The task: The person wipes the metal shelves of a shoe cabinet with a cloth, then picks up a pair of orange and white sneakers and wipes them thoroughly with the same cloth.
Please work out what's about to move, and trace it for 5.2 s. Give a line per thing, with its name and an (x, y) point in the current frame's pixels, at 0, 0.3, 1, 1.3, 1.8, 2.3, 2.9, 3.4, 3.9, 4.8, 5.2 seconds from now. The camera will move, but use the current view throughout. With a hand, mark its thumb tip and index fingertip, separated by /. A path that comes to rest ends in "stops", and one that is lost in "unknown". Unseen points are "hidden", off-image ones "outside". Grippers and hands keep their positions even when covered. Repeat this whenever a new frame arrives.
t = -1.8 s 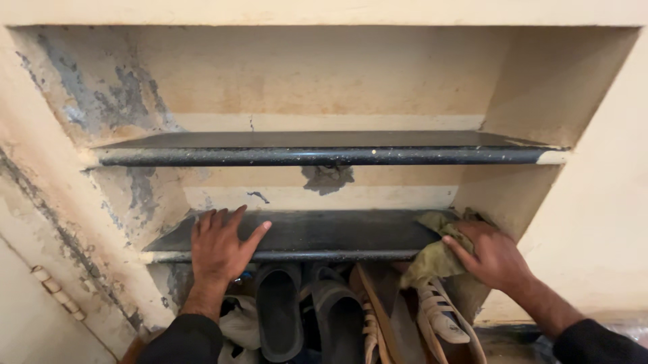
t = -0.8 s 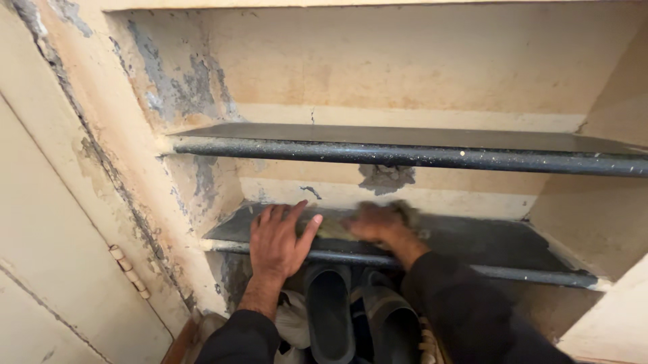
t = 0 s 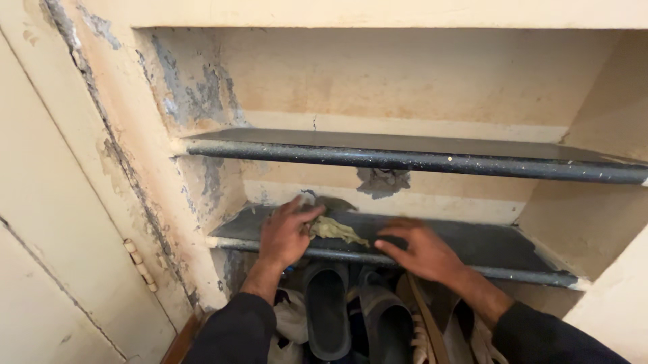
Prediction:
olive green cloth: (329, 226) (345, 213) (336, 213) (269, 210) (260, 209) (243, 216) (367, 242) (388, 276) (386, 270) (504, 287) (499, 271)
left hand: (310, 224)/(323, 206) (368, 241)/(365, 233) (329, 212)/(334, 210) (262, 211)/(259, 203) (256, 217)/(246, 215) (250, 230)/(236, 229) (417, 258)/(397, 243) (380, 247)/(382, 230) (341, 235)/(333, 222) (340, 235)/(331, 212) (337, 238)/(327, 207)
right hand: (377, 245)/(378, 232) (387, 221)/(394, 219) (386, 221)/(401, 221) (386, 223)/(401, 223) (387, 222)/(401, 225) (389, 220)/(400, 226) (409, 202)/(400, 210) (382, 264)/(381, 227) (391, 254)/(400, 249) (499, 260)/(512, 243) (475, 230)/(487, 222)

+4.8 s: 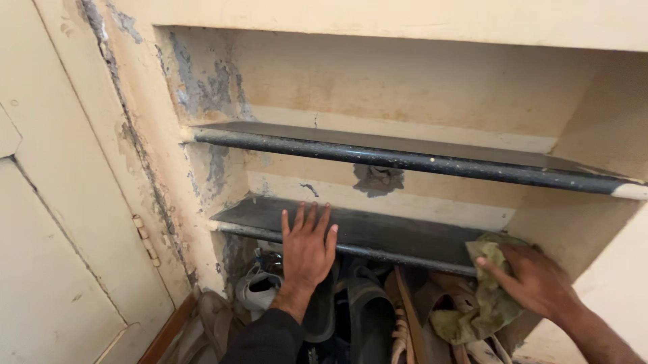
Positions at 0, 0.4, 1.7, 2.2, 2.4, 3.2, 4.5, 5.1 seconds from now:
olive green cloth: (488, 288) (490, 275) (475, 274) (481, 284) (481, 285) (433, 258) (423, 263) (392, 263)
left hand: (333, 226)/(326, 204) (330, 228)/(322, 199) (327, 225)/(325, 208) (329, 225)/(327, 212) (329, 224)/(327, 210) (327, 231)/(322, 199) (325, 230)/(319, 203) (397, 269)/(386, 221)
right hand: (484, 261)/(500, 247) (469, 234)/(482, 227) (465, 242)/(468, 239) (481, 248)/(497, 250) (487, 252)/(509, 247) (406, 237)/(405, 230) (429, 239)/(445, 250) (400, 213)/(389, 210)

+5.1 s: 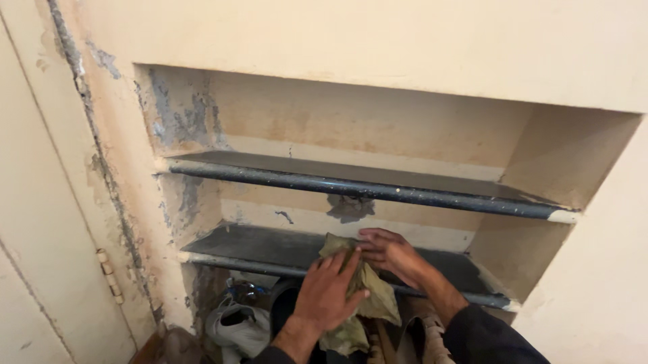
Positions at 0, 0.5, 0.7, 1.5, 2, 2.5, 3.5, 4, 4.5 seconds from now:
olive green cloth: (364, 288) (334, 282) (296, 270) (334, 277) (270, 268) (352, 277) (327, 266) (291, 251) (329, 266)
left hand: (370, 295)/(358, 247) (339, 257)/(341, 239) (301, 248)/(296, 240) (366, 262)/(354, 250) (284, 245)/(260, 233) (381, 278)/(376, 264) (342, 259)/(343, 234) (311, 245)/(296, 233) (359, 259)/(347, 259)
right hand: (371, 239)/(361, 236) (393, 249)/(388, 246) (391, 250)/(391, 247) (387, 253)/(387, 252) (386, 246)/(390, 249) (383, 241)/(391, 248) (386, 237)/(396, 246) stops

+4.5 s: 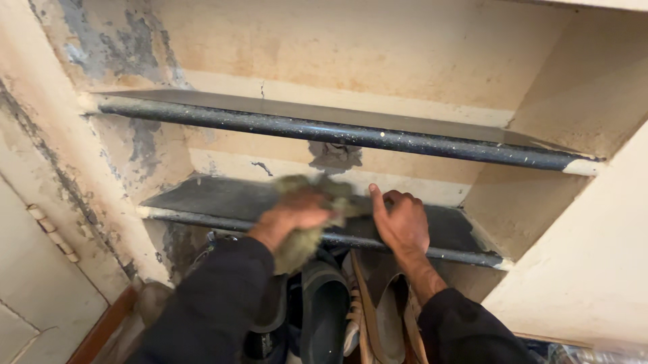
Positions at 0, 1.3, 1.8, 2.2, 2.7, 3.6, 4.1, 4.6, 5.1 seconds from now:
olive green cloth: (309, 222) (212, 200) (208, 210) (218, 205) (227, 215) (264, 222) (365, 232) (371, 252) (433, 247)
left hand: (342, 214)/(330, 214) (216, 191)/(191, 185) (205, 199)/(170, 192) (227, 203)/(204, 198) (233, 207)/(226, 176) (289, 244)/(260, 205) (412, 256)/(410, 216) (333, 227)/(320, 196) (336, 243)/(314, 203)
right hand: (373, 187)/(384, 201) (367, 191)/(380, 207) (367, 191)/(381, 207) (366, 193)/(380, 207) (366, 191)/(380, 204) (364, 197)/(378, 208) (392, 201)/(383, 194) (362, 250)/(372, 221) (448, 220)/(456, 218)

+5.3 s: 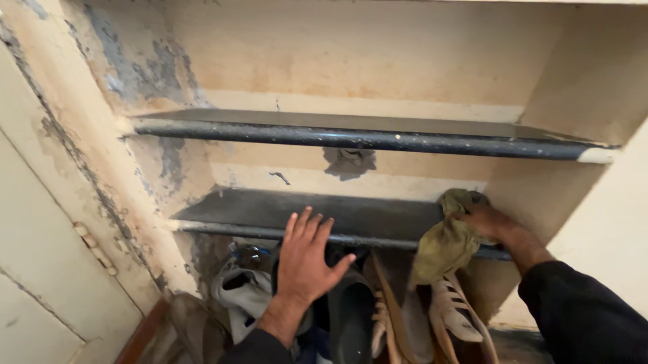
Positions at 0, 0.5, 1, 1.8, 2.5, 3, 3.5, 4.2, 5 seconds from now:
olive green cloth: (449, 238) (404, 231) (336, 261) (479, 294) (488, 325) (518, 348) (515, 361) (421, 348) (462, 347)
orange and white sneaker: (458, 322) (458, 322) (458, 322) (458, 322) (458, 322) (478, 362) outside (400, 334) (374, 306)
brown slide sandal: (405, 308) (405, 308) (405, 308) (405, 308) (405, 308) (441, 305) (468, 334) stops
left hand: (351, 256)/(328, 218) (327, 269)/(328, 213) (316, 262)/(306, 197) (323, 272)/(324, 211) outside/(454, 330) (441, 353)/(444, 325) outside (371, 328)/(390, 324) (357, 336)/(363, 321)
right hand: (449, 213)/(460, 201) (408, 217)/(403, 215) (328, 242)/(333, 217) (508, 305)/(509, 281) (472, 335)/(489, 317) (503, 347)/(511, 351) (495, 361)/outside outside/(401, 360) (482, 357)/(470, 322)

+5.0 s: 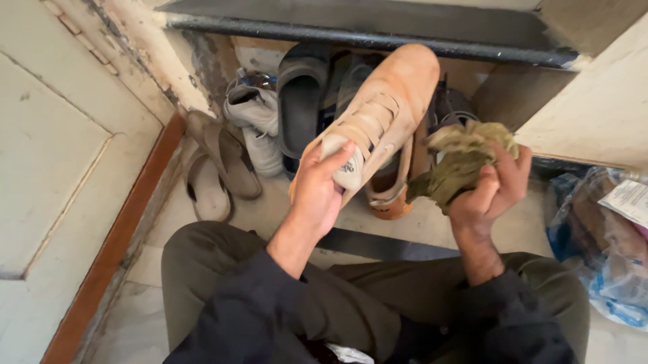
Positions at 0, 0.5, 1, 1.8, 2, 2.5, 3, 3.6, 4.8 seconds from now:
olive green cloth: (461, 162) (476, 157) (418, 127) (509, 138) (502, 145) (338, 146) (382, 116) (426, 96) (436, 113)
orange and white sneaker: (373, 121) (367, 159) (360, 210) (365, 142) (365, 148) (388, 146) (347, 153) (355, 159) (357, 163)
left hand: (349, 146)/(358, 136) (343, 156)/(365, 148) (344, 208)/(357, 184) (377, 195)/(375, 151) (375, 191)/(384, 166) (364, 209)/(379, 175) (363, 204)/(380, 169) (368, 201)/(380, 168) (371, 200)/(379, 169)
right hand: (481, 169)/(478, 139) (508, 147)/(541, 133) (450, 124)/(463, 84) (536, 138)/(571, 121) (542, 136)/(554, 125) (352, 190)/(330, 179) (384, 183)/(371, 158) (430, 156)/(415, 135) (468, 159)/(454, 132)

